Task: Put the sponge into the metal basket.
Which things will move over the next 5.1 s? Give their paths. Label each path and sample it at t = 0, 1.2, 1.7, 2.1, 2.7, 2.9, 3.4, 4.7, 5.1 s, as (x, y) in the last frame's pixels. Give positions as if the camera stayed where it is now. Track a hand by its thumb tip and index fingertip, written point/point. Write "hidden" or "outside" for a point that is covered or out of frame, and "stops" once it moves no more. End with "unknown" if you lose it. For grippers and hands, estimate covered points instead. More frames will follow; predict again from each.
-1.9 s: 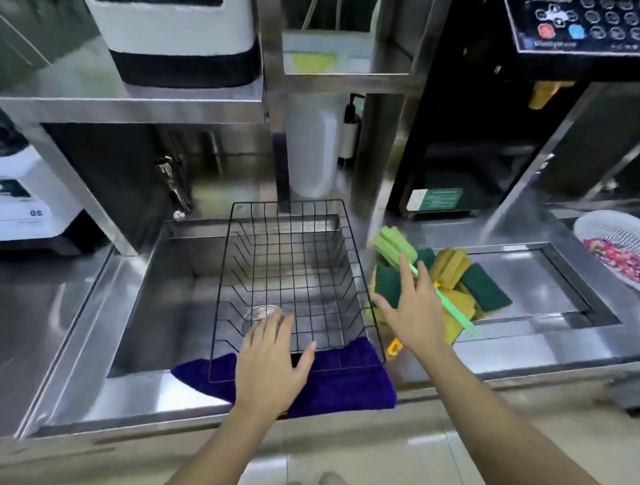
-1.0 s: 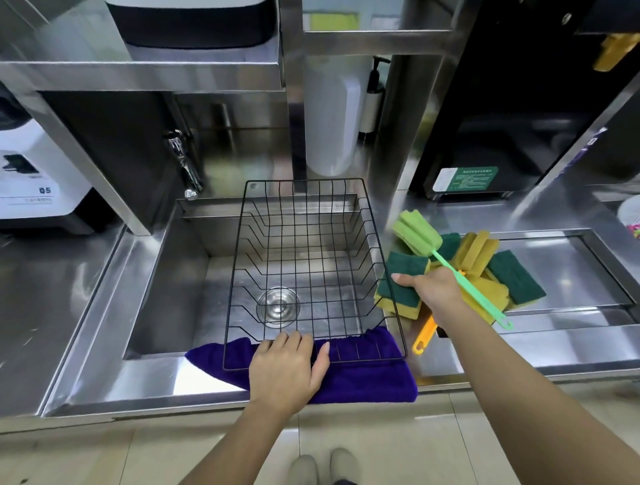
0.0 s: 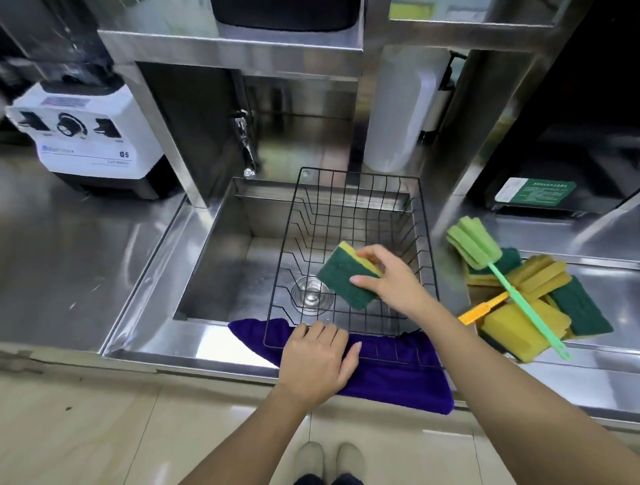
green and yellow sponge: (348, 275) (327, 308) stops
dark green and yellow sponge: (525, 326) (525, 326) (525, 326) (522, 308) (429, 241) (370, 234) (328, 267) stops
left hand: (355, 335)/(334, 343) (376, 335)/(356, 330) (419, 346)/(391, 350) (418, 347)/(391, 349) (365, 334)/(338, 337) (342, 333)/(321, 331) (341, 334)/(323, 339) (393, 348)/(368, 342) (428, 363)/(396, 354)
right hand: (350, 276)/(353, 256) (438, 279)/(437, 278) (491, 345)/(520, 314) (520, 324)/(533, 300) (435, 232)/(441, 238) (373, 234)/(379, 234) (332, 266)/(351, 256) (444, 242)/(441, 239) (589, 290)/(603, 277)

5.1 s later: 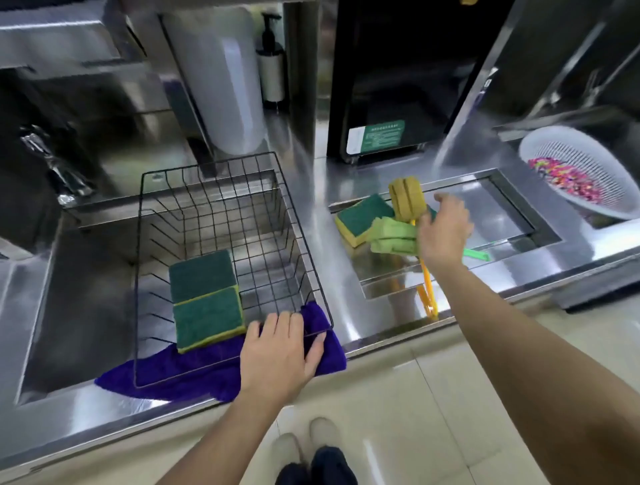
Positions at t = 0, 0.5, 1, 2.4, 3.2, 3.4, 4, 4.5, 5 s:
green and yellow sponge: (429, 213) (430, 228) (420, 152) (206, 241) (199, 242) stops
green and yellow sponge: (364, 219) (364, 219) (364, 219) (364, 219) (364, 219) (364, 219) (368, 212) (375, 225) (292, 151)
left hand: (317, 330)/(290, 334) (314, 330)/(289, 331) (312, 330)/(287, 332) (239, 330)/(222, 349) (234, 331)/(221, 336) (248, 329)/(229, 328) (290, 328)/(269, 335) (290, 327)/(269, 336) (256, 322)/(234, 336)
right hand: (430, 212)/(437, 197) (420, 253)/(450, 234) (389, 174)/(438, 160) (233, 244)/(209, 223) (279, 198)/(282, 184) (331, 197)/(339, 191) (336, 222)/(371, 201) (355, 228)/(388, 210) (285, 177)/(313, 137)

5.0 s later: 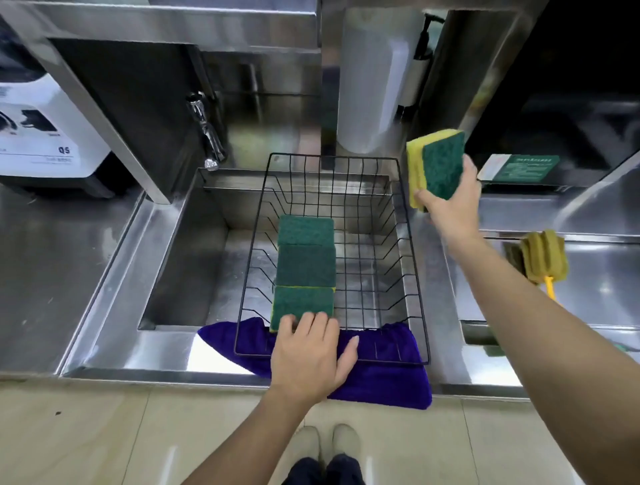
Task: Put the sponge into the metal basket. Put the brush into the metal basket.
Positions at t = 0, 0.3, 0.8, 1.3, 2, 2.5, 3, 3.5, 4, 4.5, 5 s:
green and yellow sponge: (436, 167) (344, 188) (312, 192) (309, 201) stops
green sponge brush: (496, 349) (496, 349) (496, 349) (496, 349) (496, 349) (496, 349) (541, 319) (456, 192) (361, 251) (352, 259) (354, 260)
left hand: (350, 328)/(324, 334) (351, 330)/(328, 336) (350, 332)/(330, 337) (350, 332)/(331, 339) (347, 330)/(327, 339) (372, 337)/(349, 342) (381, 340)/(354, 345) (347, 325)/(324, 337) stops
right hand: (415, 190)/(457, 154) (342, 207)/(361, 180) (322, 209)/(322, 172) (314, 209)/(318, 189) (366, 203)/(383, 168) (492, 287)/(512, 257) (522, 324)/(523, 300) (451, 133)/(471, 143) (353, 206)/(364, 221) (350, 223)/(357, 234) (388, 208)/(397, 205)

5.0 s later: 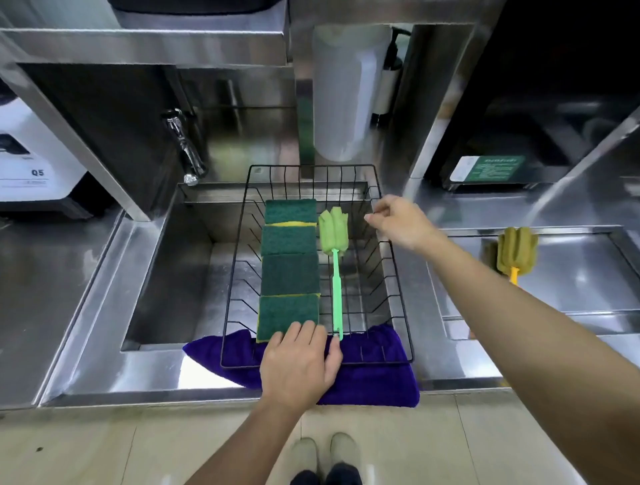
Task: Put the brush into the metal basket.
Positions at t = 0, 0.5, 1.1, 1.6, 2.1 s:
yellow sponge brush with orange handle: (514, 271) (514, 271) (518, 272) (398, 208) (353, 252)
left hand: (330, 332)/(314, 346) (367, 338)/(338, 338) (388, 356)/(359, 350) (365, 338)/(332, 342) (348, 335)/(323, 344)
right hand: (364, 213)/(373, 210) (489, 266)/(535, 247) (506, 286)/(515, 294) (382, 225)/(392, 227) (360, 280)/(358, 262)

